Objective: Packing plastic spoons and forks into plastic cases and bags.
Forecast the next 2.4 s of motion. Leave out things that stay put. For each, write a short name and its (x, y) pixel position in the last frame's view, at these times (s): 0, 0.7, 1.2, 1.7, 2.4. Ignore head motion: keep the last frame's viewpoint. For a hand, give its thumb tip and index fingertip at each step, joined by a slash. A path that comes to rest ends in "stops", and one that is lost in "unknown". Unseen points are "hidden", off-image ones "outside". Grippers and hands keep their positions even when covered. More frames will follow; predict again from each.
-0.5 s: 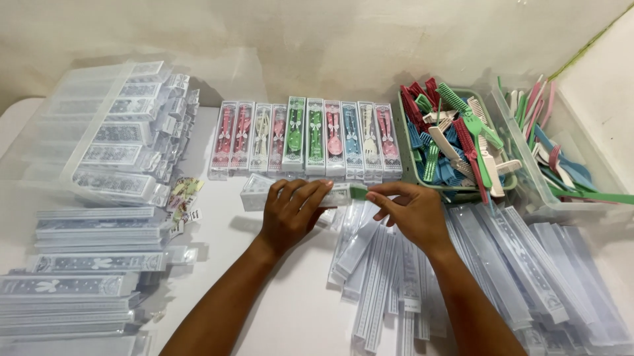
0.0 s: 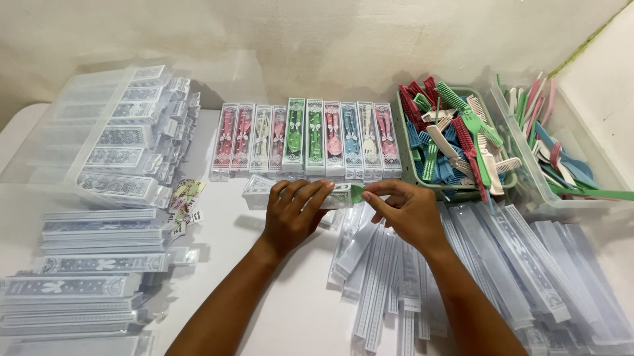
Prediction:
green plastic fork: (335, 195) (293, 202) stops
right hand: (367, 199)/(367, 192) (374, 212)/(364, 178) (376, 196)/(369, 180) (540, 117)/(531, 113) (498, 129)/(503, 124)

